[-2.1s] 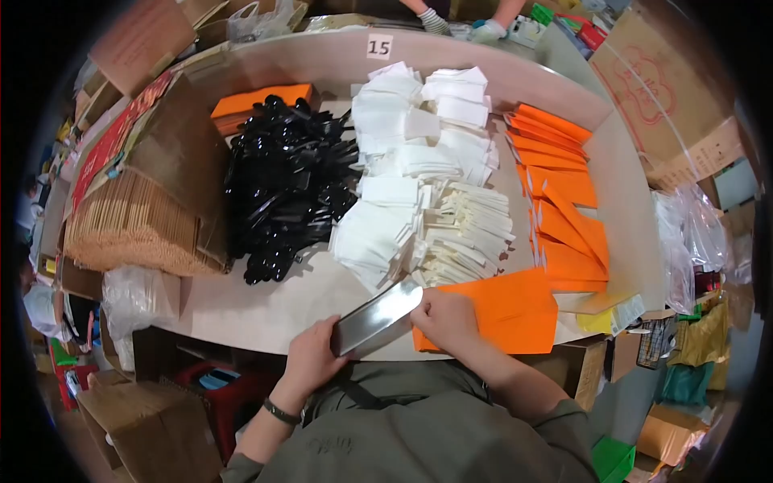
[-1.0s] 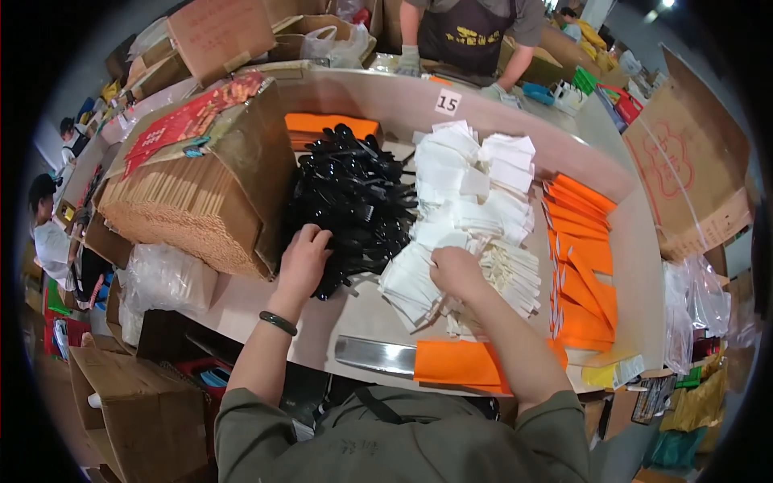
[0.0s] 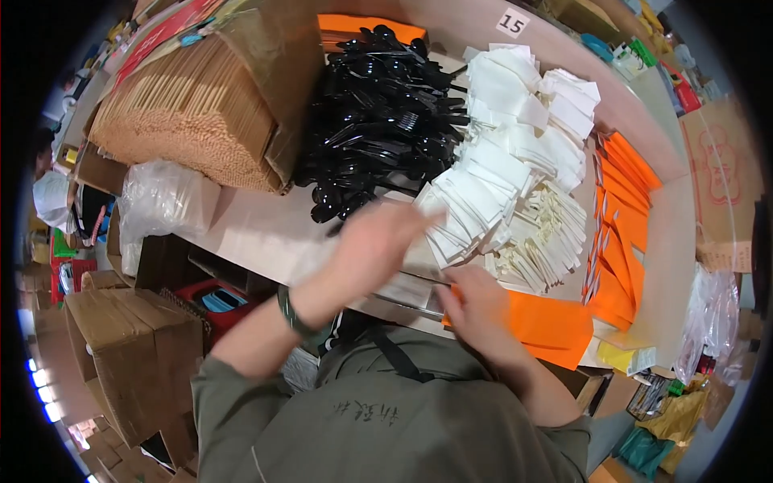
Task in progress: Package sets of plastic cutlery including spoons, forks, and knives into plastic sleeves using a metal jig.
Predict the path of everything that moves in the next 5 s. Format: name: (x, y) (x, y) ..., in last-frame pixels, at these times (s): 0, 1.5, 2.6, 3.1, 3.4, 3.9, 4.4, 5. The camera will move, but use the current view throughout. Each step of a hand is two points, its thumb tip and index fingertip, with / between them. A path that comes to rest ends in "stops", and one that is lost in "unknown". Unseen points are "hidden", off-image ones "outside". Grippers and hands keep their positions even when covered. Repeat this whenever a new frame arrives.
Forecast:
metal jig: (408, 296) (408, 296) (423, 295) (514, 348) (439, 265) (434, 305) (397, 295) (397, 295)
orange sleeve: (529, 319) (530, 312) (526, 311) (613, 293) stops
orange sleeve: hidden hidden hidden (556, 327) (545, 323) (539, 322) (514, 317) (514, 317)
black plastic spoon: (417, 277) (399, 286) (417, 302) hidden hidden hidden hidden hidden
wooden chopsticks: hidden (300, 208) (420, 284) hidden hidden hidden hidden hidden
left hand: (405, 237)/(440, 215) (256, 257)/(261, 254) (418, 308)/(417, 263) (454, 357)/(471, 329) (404, 300)/(398, 276) (401, 316)/(420, 277) (330, 219)/(331, 204) (358, 160)/(353, 146)
right hand: (436, 294)/(442, 281) (444, 323)/(431, 302) (443, 319)/(443, 301) (476, 329)/(482, 305) (475, 307)/(491, 311) (451, 292)/(457, 291) (551, 244)/(557, 238) (520, 214)/(522, 209)

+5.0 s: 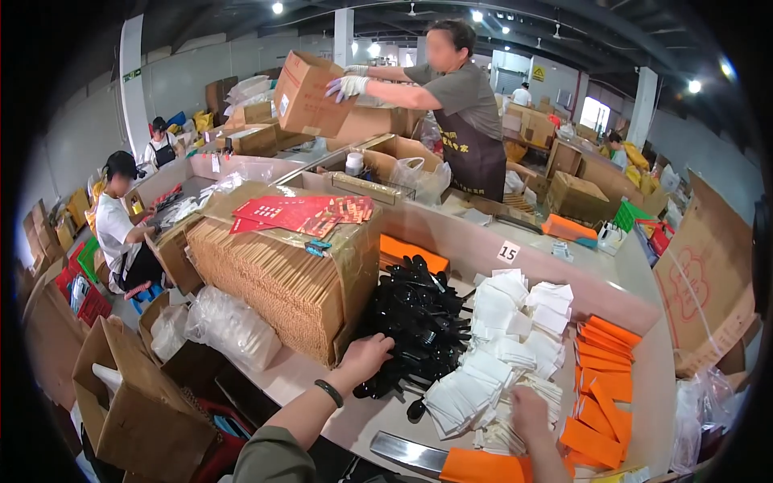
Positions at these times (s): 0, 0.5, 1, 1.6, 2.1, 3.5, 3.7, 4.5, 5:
orange sleeve: (489, 469) (489, 469) (489, 469) (509, 463) (509, 466) (503, 471) (507, 474) (504, 473) (509, 468)
black plastic spoon: hidden hidden hidden hidden (392, 443) (406, 454) (413, 457) hidden hidden
folded white napkin: hidden (457, 394) (396, 437) (430, 432) (430, 432) hidden hidden hidden hidden
left hand: (389, 358)/(387, 347) (387, 337)/(389, 329) (408, 347)/(407, 338) (417, 407)/(431, 393) (381, 394)/(391, 385) (384, 443)/(381, 435) (396, 451)/(382, 435) (426, 445)/(427, 443) (411, 462)/(423, 440)
right hand: (507, 400)/(509, 397) (463, 407)/(466, 405) (403, 452)/(406, 448) (448, 453)/(452, 441) (429, 475)/(421, 460) (433, 476)/(431, 458) (434, 478)/(439, 462) (427, 467)/(428, 455) (431, 466)/(429, 454)

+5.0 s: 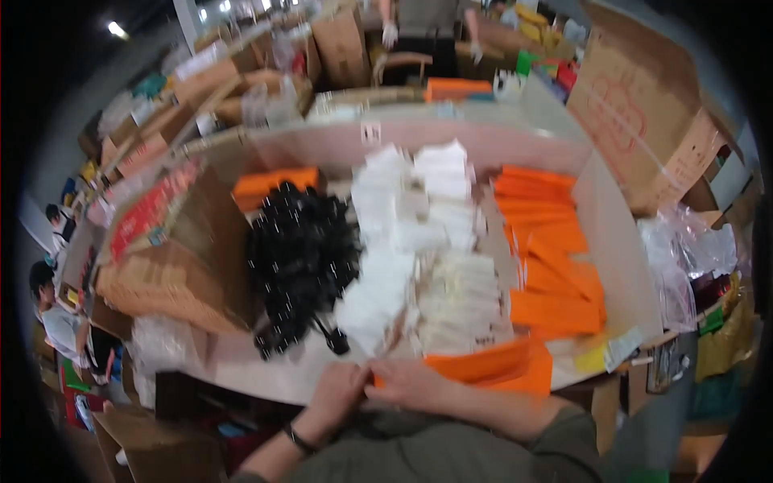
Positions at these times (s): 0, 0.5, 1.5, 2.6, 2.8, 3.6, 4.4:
metal jig: (367, 382) (485, 402) (357, 384) stops
orange sleeve: (465, 367) (554, 313) stops
orange sleeve: hidden (478, 364) (445, 367) (445, 367) (445, 367) (461, 368) (452, 366)
black plastic spoon: hidden hidden hidden (308, 349) (318, 365) (350, 383) (350, 383)
folded white napkin: hidden hidden hidden (347, 375) (342, 383) (364, 376) (364, 376)
left hand: (364, 391)/(362, 366) (420, 432)/(426, 407) (339, 335)/(314, 321) (304, 364)/(303, 359) (317, 372)/(317, 368) (192, 282)/(189, 279) (226, 368)/(231, 371)
right hand: (380, 391)/(373, 379) (439, 399)/(435, 377) (454, 313)/(464, 313) (371, 372)/(372, 369) (365, 387)/(366, 381) (386, 403)/(373, 390) (403, 401)/(386, 387)

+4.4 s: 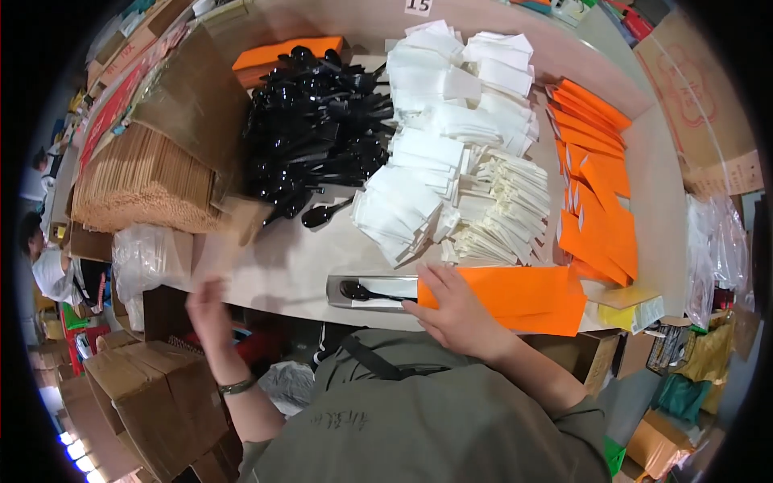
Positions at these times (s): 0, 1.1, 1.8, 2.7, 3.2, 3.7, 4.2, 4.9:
metal jig: (374, 292) (389, 290) (375, 281) (505, 355) (404, 290) (379, 290) stops
orange sleeve: (495, 291) (504, 297) (604, 129) hidden hidden hidden hidden hidden
orange sleeve: hidden hidden (496, 306) (520, 294) (521, 296) (490, 301) stops
pile of filled orange sleeves: (595, 193) (595, 193) (592, 157) (602, 181) stops
black plastic spoon: (326, 213) (326, 213) (326, 213) (326, 213) (326, 213) (326, 213) (346, 215) (335, 276)
folded white napkin: hidden hidden hidden hidden hidden hidden (418, 193) (367, 294)
left hand: (217, 277)/(223, 279) (378, 304)/(384, 272) (358, 313)/(341, 285) (439, 364)/(452, 333) (363, 321)/(362, 289) (403, 267)/(408, 231) (341, 229)/(341, 215) (327, 282)/(328, 279)
right hand: (426, 321)/(410, 304) (417, 312)/(418, 297) (594, 200)/(608, 167) (460, 321)/(456, 297) (446, 296)/(458, 301) (512, 235)/(515, 228) (444, 196)/(448, 196) (388, 306)/(388, 301)

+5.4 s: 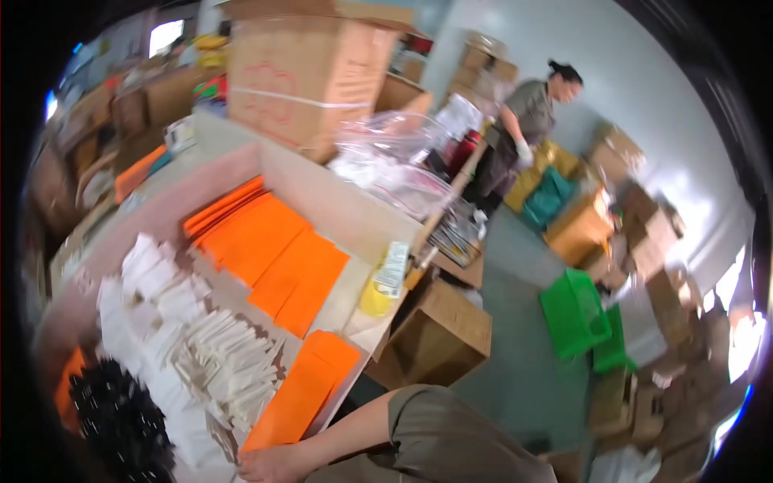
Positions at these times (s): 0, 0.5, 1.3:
orange sleeve: (294, 396) (309, 392) (286, 417)
black plastic spoon: outside (243, 472) outside
right hand: outside/(258, 482) (278, 465)/(261, 458) (283, 477)/(257, 474)

